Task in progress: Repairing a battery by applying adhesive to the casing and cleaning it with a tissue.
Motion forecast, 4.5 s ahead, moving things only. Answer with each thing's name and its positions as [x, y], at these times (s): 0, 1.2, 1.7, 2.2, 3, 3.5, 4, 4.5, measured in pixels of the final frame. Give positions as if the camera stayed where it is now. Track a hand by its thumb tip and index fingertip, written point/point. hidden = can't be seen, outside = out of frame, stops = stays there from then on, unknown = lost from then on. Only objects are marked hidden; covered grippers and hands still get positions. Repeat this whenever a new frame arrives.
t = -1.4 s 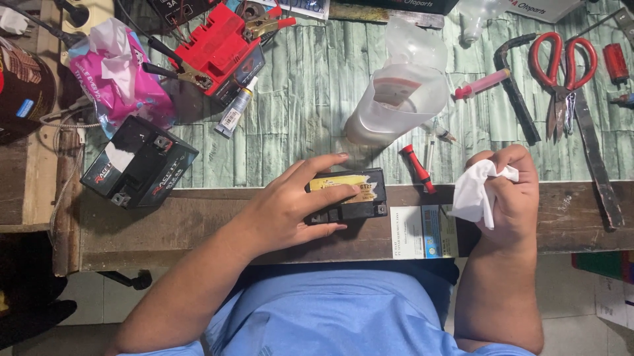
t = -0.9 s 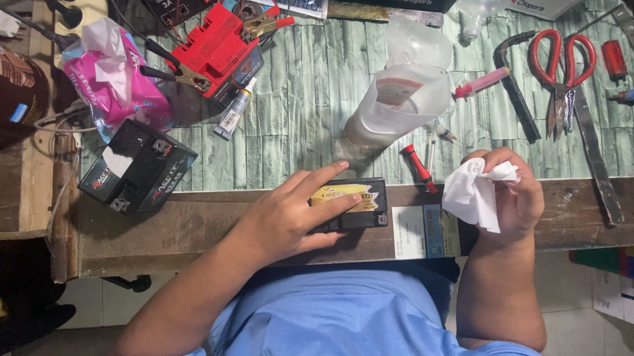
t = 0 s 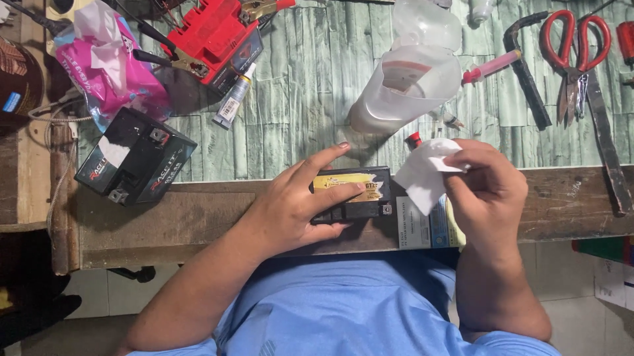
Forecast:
white tissue: [428, 172] [420, 172] [369, 173] [327, 174] [404, 172] [368, 221] [271, 167] hidden
left hand: [346, 226]/[359, 188] [347, 224]/[359, 187] [334, 222]/[338, 188] [338, 220]/[328, 193] [335, 223]/[333, 190] [363, 269]/[346, 204] [311, 194]/[308, 165] [325, 179]/[312, 156]
right hand: [448, 166]/[451, 163] [440, 165]/[424, 160] [386, 179]/[381, 174] [341, 172]/[333, 171] [410, 172]/[403, 165] [394, 229]/[383, 221] [379, 207]/[373, 166] [397, 209]/[396, 161]

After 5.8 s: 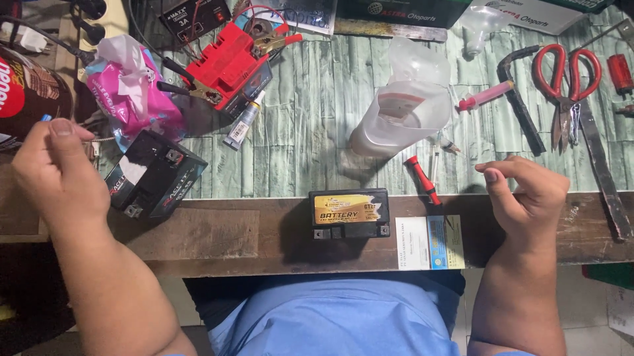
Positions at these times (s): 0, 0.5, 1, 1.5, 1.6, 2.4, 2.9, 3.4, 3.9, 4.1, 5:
white tissue: hidden [77, 146] [162, 147] [212, 133] stops
battery with yellow label: [349, 214] [349, 214] [349, 214] [349, 214] [349, 214] [350, 212] [332, 191] [305, 165] [300, 150] [305, 146] [312, 136]
left hand: [60, 122]/[88, 137] [37, 136]/[90, 122] [169, 149]/[167, 126] [308, 220]/[297, 189] [343, 255]/[336, 201] [339, 245]/[315, 170] [304, 200]/[283, 183] [312, 213]/[279, 165] [309, 194]/[297, 123] [299, 198]/[339, 137] [289, 154]/[330, 121]
right hand: [489, 169]/[482, 170] [467, 166]/[462, 170] [466, 167]/[462, 171] [444, 202]/[440, 196] [406, 234]/[404, 200] [363, 239]/[371, 187] [346, 250]/[366, 182] [328, 237]/[341, 165] [329, 227]/[346, 164] [394, 198]/[424, 170] [381, 149]/[389, 99]

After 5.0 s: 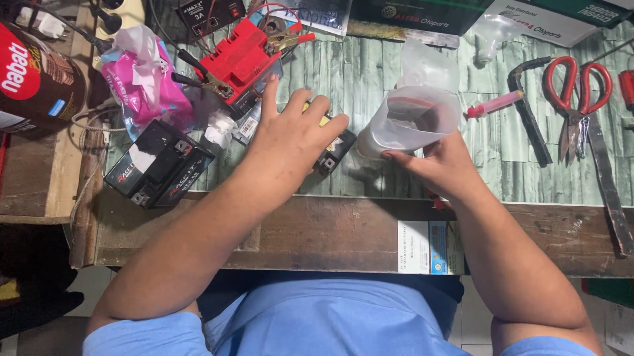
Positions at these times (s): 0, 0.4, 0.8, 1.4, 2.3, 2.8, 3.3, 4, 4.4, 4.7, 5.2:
battery with yellow label: [319, 136] [323, 112] [333, 95] [356, 71] [367, 64] stops
black Race It battery: [158, 165] [158, 165] [158, 165] [158, 165] [158, 165] [162, 160] [164, 161] [238, 202] [321, 204] [345, 199] [356, 202]
left hand: [295, 154]/[337, 123] [317, 139]/[342, 87] [342, 128]/[353, 65] [368, 106]/[378, 41] [333, 151]/[323, 134] [191, 174]/[146, 138] [189, 183]/[141, 151] [256, 237]/[237, 194] [315, 234]/[328, 186] [338, 223]/[352, 182] [349, 224]/[365, 183]

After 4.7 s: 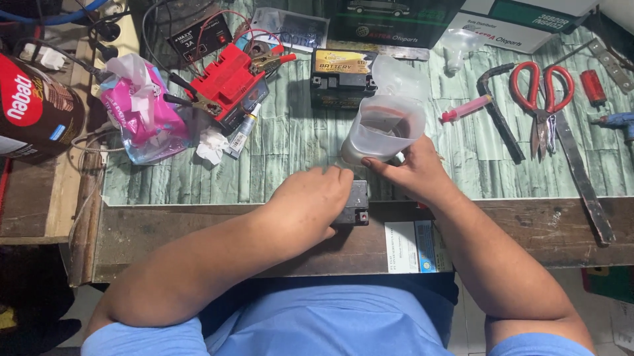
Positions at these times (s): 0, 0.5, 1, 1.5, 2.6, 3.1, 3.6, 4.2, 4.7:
black Race It battery: [331, 203] [341, 205] [344, 205] [340, 200] stops
small red screwdriver: [419, 206] hidden hidden hidden [421, 172] [428, 153] [446, 120] [439, 169] [433, 172]
black battery cover with torn label: hidden hidden [358, 196] [339, 191] stops
left hand: [326, 226]/[336, 186] [337, 227]/[348, 186] [340, 229]/[364, 171] [338, 230]/[340, 168] [338, 230]/[340, 180] [337, 228]/[341, 179] [338, 230]/[340, 180] [339, 229]/[341, 181] [340, 227]/[351, 195]
right hand: [366, 159]/[375, 112] [364, 162]/[376, 109] [365, 162]/[379, 109] [374, 162]/[405, 111] [422, 186]/[424, 176] [420, 165]/[424, 149] [438, 138]/[445, 124] [443, 176]/[442, 164] [436, 180]/[435, 167]

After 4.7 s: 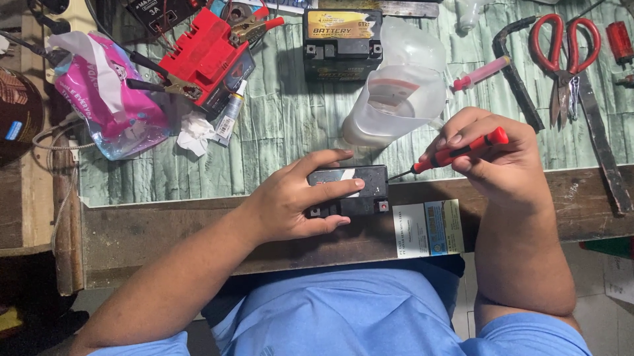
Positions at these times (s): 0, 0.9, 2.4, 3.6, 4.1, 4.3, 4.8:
black Race It battery: [349, 191] [348, 189] [333, 200] [338, 195] [346, 190] stops
small red screwdriver: [454, 154] [445, 162] [325, 163] [256, 180] [245, 187] stops
black battery cover with torn label: [349, 181] [348, 181] [333, 191] [338, 187] [346, 182] stops
left hand: [348, 219]/[360, 184] [342, 208]/[344, 165] [286, 172]/[286, 169] [255, 179]/[243, 172] [225, 194]/[230, 186] [231, 197]/[236, 188] [232, 199]/[241, 191]
right hand: [456, 163]/[455, 149] [457, 172]/[454, 158] [323, 183]/[340, 138] [316, 187]/[313, 170] [372, 203]/[364, 179] [374, 196]/[367, 177] [372, 190]/[368, 180]

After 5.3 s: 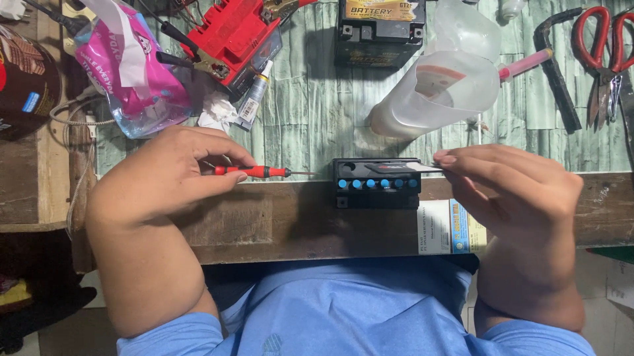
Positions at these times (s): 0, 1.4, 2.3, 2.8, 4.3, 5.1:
small red screwdriver: [260, 172] [270, 146] [259, 116] [265, 119] [247, 122] [247, 122]
black battery cover with torn label: [408, 167] [433, 169] stops
thin clear syringe: [469, 134] [469, 134] [469, 134] [469, 134] [628, 105] [561, 94]
left hand: [241, 180]/[255, 171] [263, 156]/[263, 148] [257, 131]/[251, 119] [267, 130]/[257, 113] [313, 148]/[310, 149] [311, 146]/[307, 146]
right hand: [437, 166]/[444, 164] [447, 188]/[450, 177] [506, 127]/[505, 126] [484, 121]/[491, 124] outside/[627, 131] outside/[602, 110]

